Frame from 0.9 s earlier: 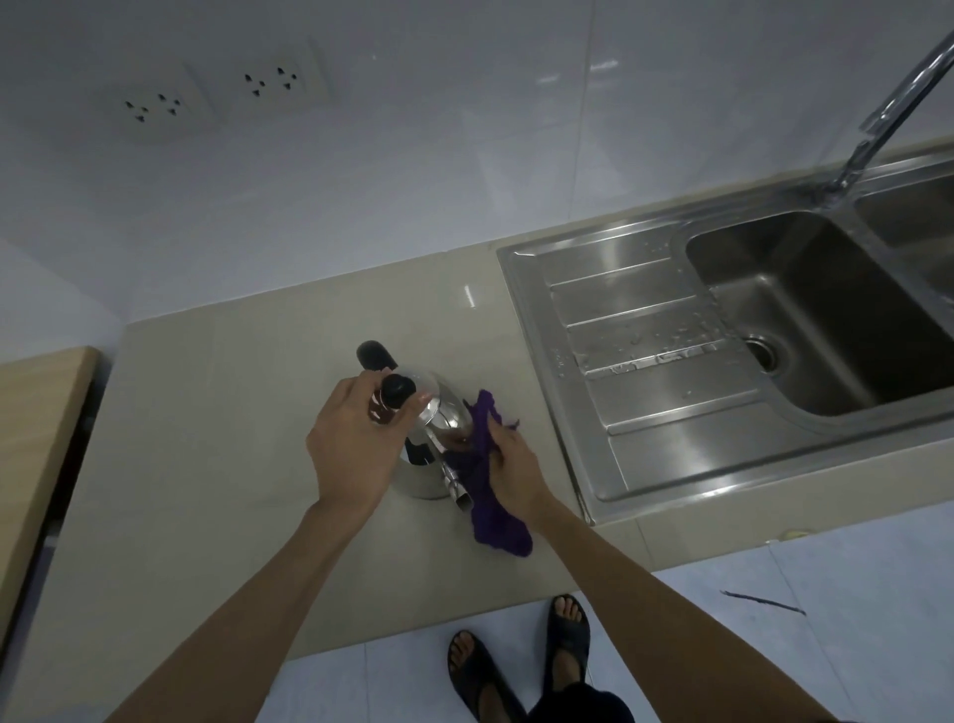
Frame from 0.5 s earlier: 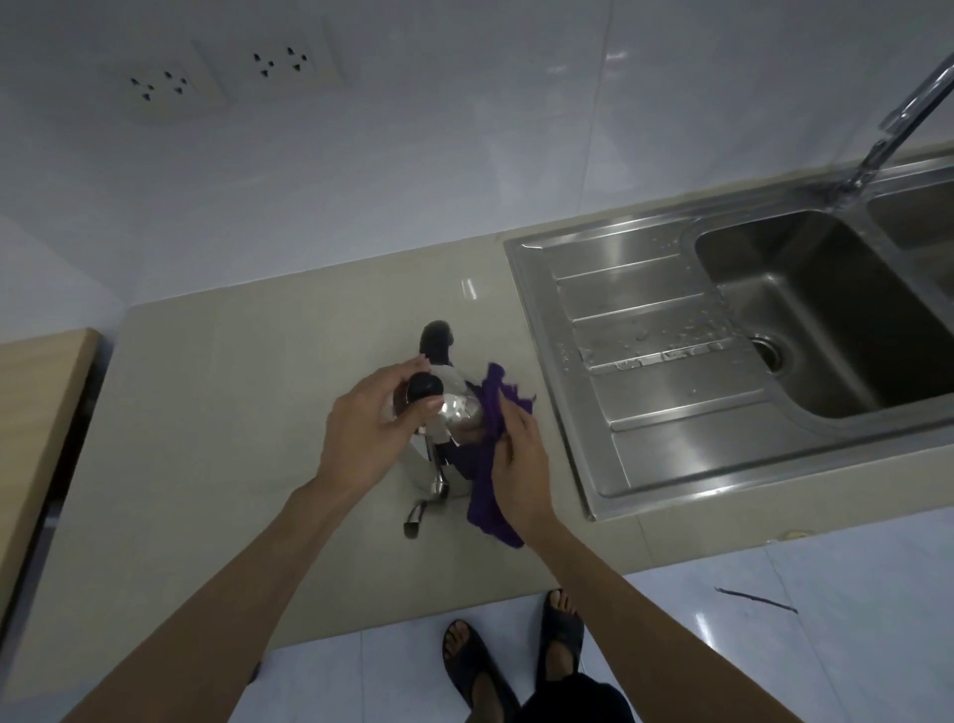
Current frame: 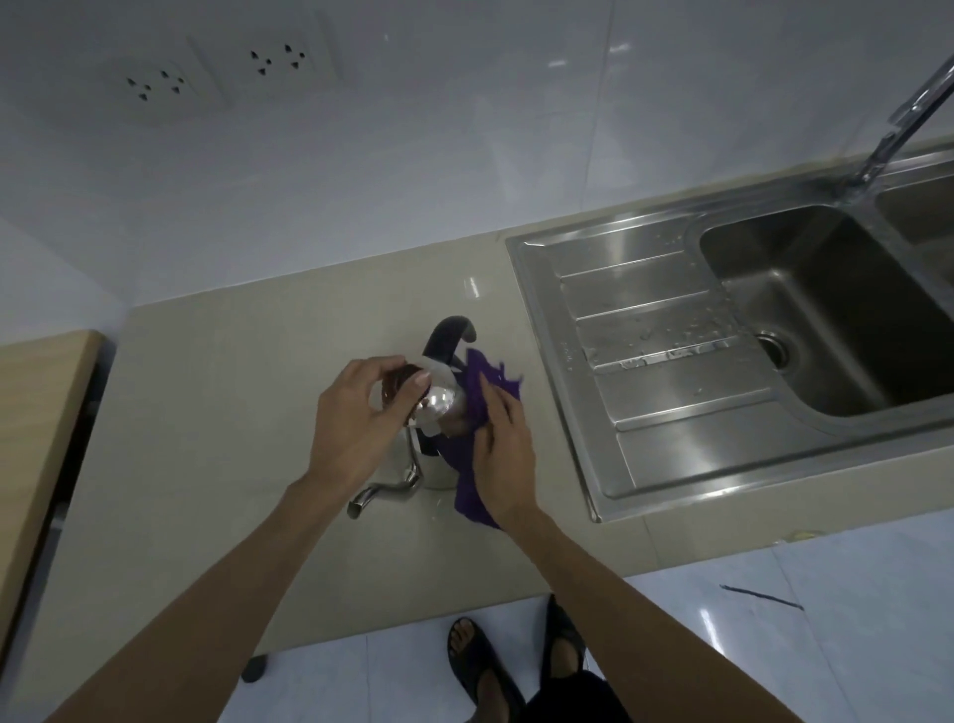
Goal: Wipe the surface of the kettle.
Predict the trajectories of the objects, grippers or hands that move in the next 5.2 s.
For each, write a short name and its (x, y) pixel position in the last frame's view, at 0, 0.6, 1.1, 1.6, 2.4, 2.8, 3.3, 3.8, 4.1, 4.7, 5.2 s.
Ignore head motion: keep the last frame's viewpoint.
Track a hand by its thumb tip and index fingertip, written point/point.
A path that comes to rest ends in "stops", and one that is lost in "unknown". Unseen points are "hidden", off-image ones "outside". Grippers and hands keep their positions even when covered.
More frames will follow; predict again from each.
stainless steel gooseneck kettle: (432, 422) (426, 429) (423, 431) (425, 435) (424, 437) (423, 438) (416, 436) (413, 424) (413, 425) (418, 423) (424, 422)
purple cloth: (475, 437) (485, 462) (481, 449) (461, 341) (458, 365) (498, 409) (508, 435) (456, 404) (466, 412) (507, 458) (583, 416)
left hand: (423, 379)/(409, 360) (410, 402)/(410, 360) (408, 404)/(410, 361) (398, 375)/(386, 364) (412, 412)/(396, 375) (414, 413)/(398, 374) (402, 407)/(392, 363) (404, 391)/(399, 360) (403, 389)/(399, 362) (404, 386)/(397, 360) (396, 386)/(382, 349)
right hand: (483, 427)/(483, 381) (492, 437)/(481, 410) (491, 424)/(482, 397) (475, 374)/(463, 330) (463, 400)/(445, 362) (510, 393)/(493, 355) (517, 419)/(505, 393) (476, 435)/(452, 382) (473, 443)/(454, 396) (518, 510)/(487, 480) (591, 418)/(574, 393)

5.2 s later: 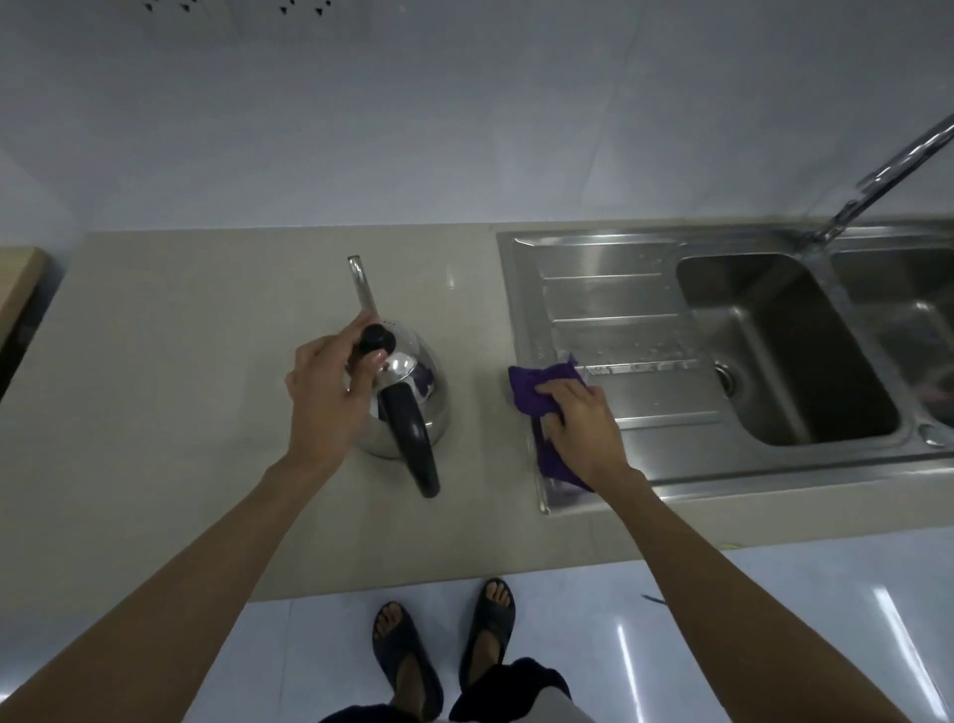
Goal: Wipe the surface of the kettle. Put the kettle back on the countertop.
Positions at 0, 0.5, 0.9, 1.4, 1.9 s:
stainless steel gooseneck kettle: (398, 391) (403, 387) (391, 381) (395, 381) (378, 245)
purple cloth: (549, 410) (571, 417) (579, 412) stops
left hand: (375, 351)/(366, 312) (372, 352)/(360, 315) (441, 438)/(373, 404) (338, 399)/(346, 360) (329, 238)/(344, 211)
right hand: (556, 413)/(544, 387) (550, 430)/(566, 396) (486, 385)/(487, 358) (427, 340)/(426, 347) (409, 205)/(412, 229)

